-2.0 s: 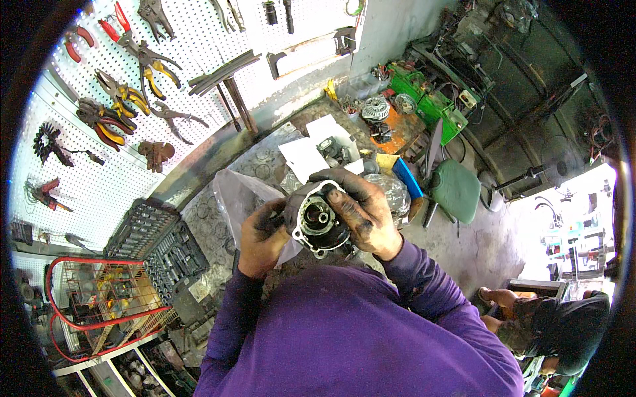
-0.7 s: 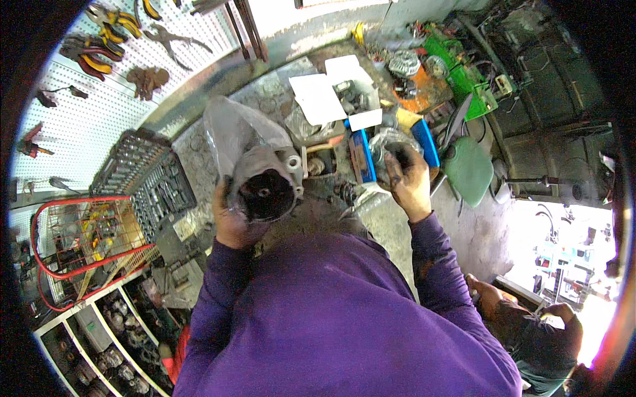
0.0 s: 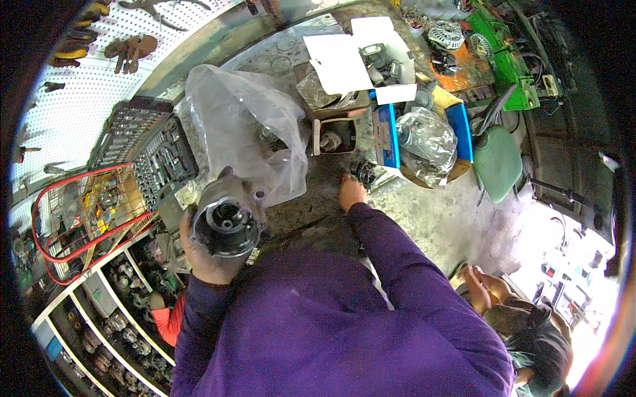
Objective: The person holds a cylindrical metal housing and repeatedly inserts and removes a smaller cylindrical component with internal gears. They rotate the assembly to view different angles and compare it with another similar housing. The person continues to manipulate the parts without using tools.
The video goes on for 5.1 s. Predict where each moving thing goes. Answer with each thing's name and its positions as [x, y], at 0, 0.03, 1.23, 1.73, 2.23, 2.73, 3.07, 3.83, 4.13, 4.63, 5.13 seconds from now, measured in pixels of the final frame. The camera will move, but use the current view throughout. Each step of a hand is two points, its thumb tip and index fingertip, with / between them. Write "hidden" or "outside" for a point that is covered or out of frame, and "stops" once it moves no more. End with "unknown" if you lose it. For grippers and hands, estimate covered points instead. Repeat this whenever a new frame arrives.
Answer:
cylindrical metal housing: [229, 218] [231, 212] [285, 150] [279, 141] [278, 144] [282, 144] [274, 154] [272, 157] [283, 148] [283, 155] [303, 151]
small dark cylindrical pinion gear: hidden hidden [367, 160] [333, 152] [312, 150] [307, 145] [289, 155] [276, 152] [281, 154] [285, 149] [300, 150]
left hand: [187, 205]/[225, 181] [185, 203]/[225, 179] [224, 130]/[283, 104] [224, 128]/[276, 107] [241, 129]/[280, 106] [299, 164]/[271, 121] [292, 167]/[276, 124] [277, 172]/[270, 124] [279, 150]/[278, 120] [256, 147]/[284, 121] [249, 129]/[303, 111]
right hand: [344, 181]/[345, 177] [342, 179]/[343, 175] [354, 188]/[360, 128] [326, 182]/[325, 131] [321, 173]/[320, 125] [318, 173]/[314, 128] [302, 177]/[293, 135] [296, 180]/[281, 144] [296, 180]/[283, 140] [316, 167]/[316, 115] [312, 163]/[327, 105]

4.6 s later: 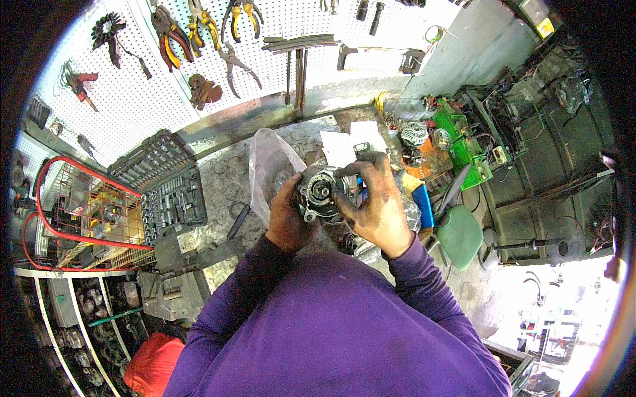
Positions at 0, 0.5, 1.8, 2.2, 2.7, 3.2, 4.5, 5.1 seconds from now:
cylindrical metal housing: [319, 194] [329, 195] [333, 193] stops
small dark cylindrical pinion gear: [321, 190] [327, 194] [330, 197] [331, 198] [332, 198] [331, 199] [334, 195] [336, 195]
left hand: [305, 185]/[323, 174] [299, 176]/[330, 174] [321, 200]/[316, 165] [320, 200]/[315, 165] [319, 201]/[317, 165] [320, 201]/[314, 167] [336, 221]/[319, 170] [338, 216]/[322, 175]

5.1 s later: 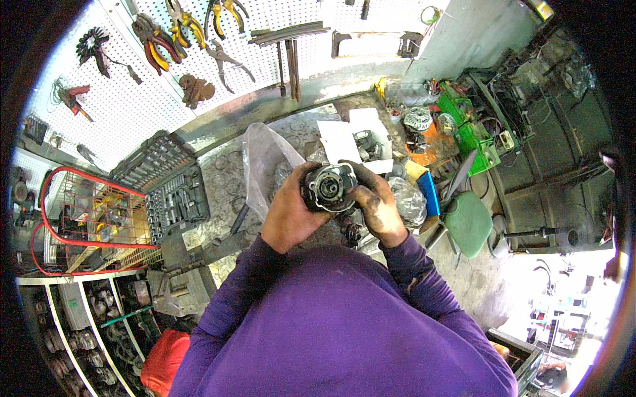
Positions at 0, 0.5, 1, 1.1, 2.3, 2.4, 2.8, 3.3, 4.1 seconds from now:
right hand: [350, 189]/[346, 162] [345, 206]/[345, 158] [363, 198]/[348, 153] [363, 199]/[347, 154] [358, 198]/[345, 156] [358, 198]/[345, 156] [358, 197]/[344, 156] [358, 196]/[344, 157] [352, 189]/[344, 158]

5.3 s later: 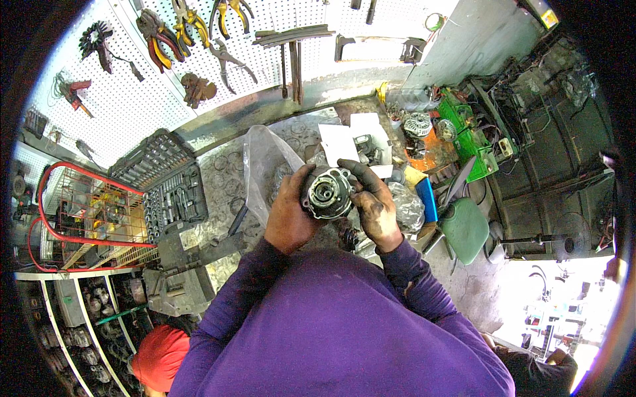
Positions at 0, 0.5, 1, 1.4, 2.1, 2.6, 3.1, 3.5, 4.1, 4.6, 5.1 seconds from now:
right hand: [360, 188]/[344, 163] [359, 199]/[344, 163] [359, 189]/[345, 164] [335, 203]/[340, 166] [331, 203]/[333, 186] [355, 174]/[342, 169] [347, 184]/[342, 168] [331, 201]/[343, 168] [331, 195]/[343, 168] stops

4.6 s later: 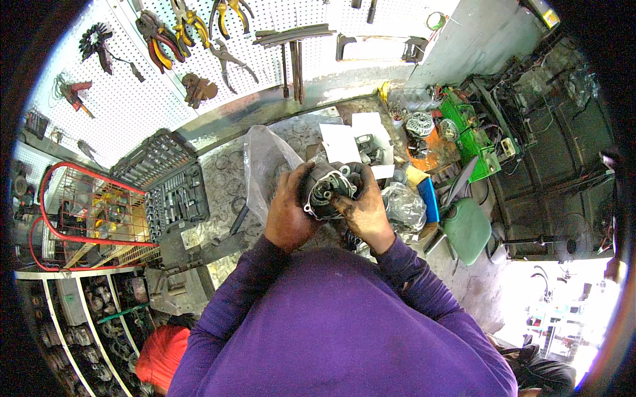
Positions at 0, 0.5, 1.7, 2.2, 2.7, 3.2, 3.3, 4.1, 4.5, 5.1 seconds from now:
cylindrical metal housing: [328, 192] [329, 191] [344, 189] [283, 171] [298, 190] [307, 197] stops
small dark cylindrical pinion gear: [323, 194] [323, 191] hidden [367, 189] [388, 177] [384, 166] [386, 165] [396, 161] stops
left hand: [336, 208]/[309, 165] [334, 210]/[307, 164] [357, 206]/[344, 158] [255, 158]/[259, 141] [263, 175]/[281, 162] [274, 179]/[293, 168] [273, 179]/[294, 170] [268, 178]/[289, 166] [271, 179]/[291, 167] [273, 181]/[295, 169]
right hand: [333, 196]/[346, 169] [332, 195]/[345, 169] [367, 182]/[346, 168] [385, 158]/[340, 157] [398, 151]/[381, 165] [400, 161]/[388, 150] [404, 160]/[390, 150] [418, 165]/[398, 147] [419, 160]/[394, 156] [418, 159]/[394, 158]

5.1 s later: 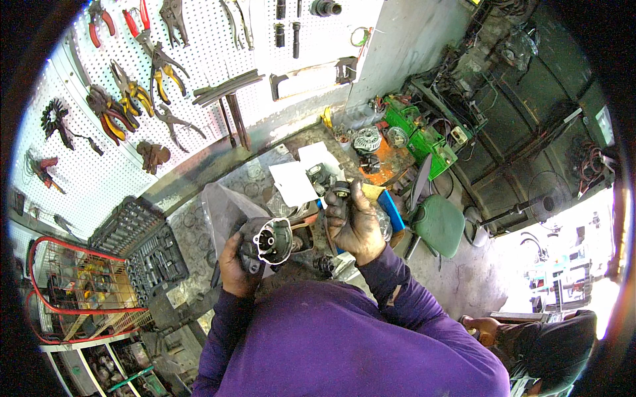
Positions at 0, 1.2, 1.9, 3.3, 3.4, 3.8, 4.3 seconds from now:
cylindrical metal housing: [267, 242] [280, 234] [305, 280] [289, 266] stops
small dark cylindrical pinion gear: [341, 189] [320, 225] [339, 308] [321, 284] [316, 284] [312, 284] [304, 284]
left hand: [234, 234]/[251, 217] [261, 229]/[274, 217] [290, 259]/[312, 259] [280, 258]/[291, 248] [274, 251]/[290, 248] [272, 262]/[287, 254] [272, 249]/[292, 252]
right hand: [359, 181]/[337, 186] [329, 229]/[320, 209] [345, 319]/[347, 298] [321, 294]/[328, 276] [313, 297]/[322, 277] [308, 297]/[318, 276] [298, 298]/[316, 272]

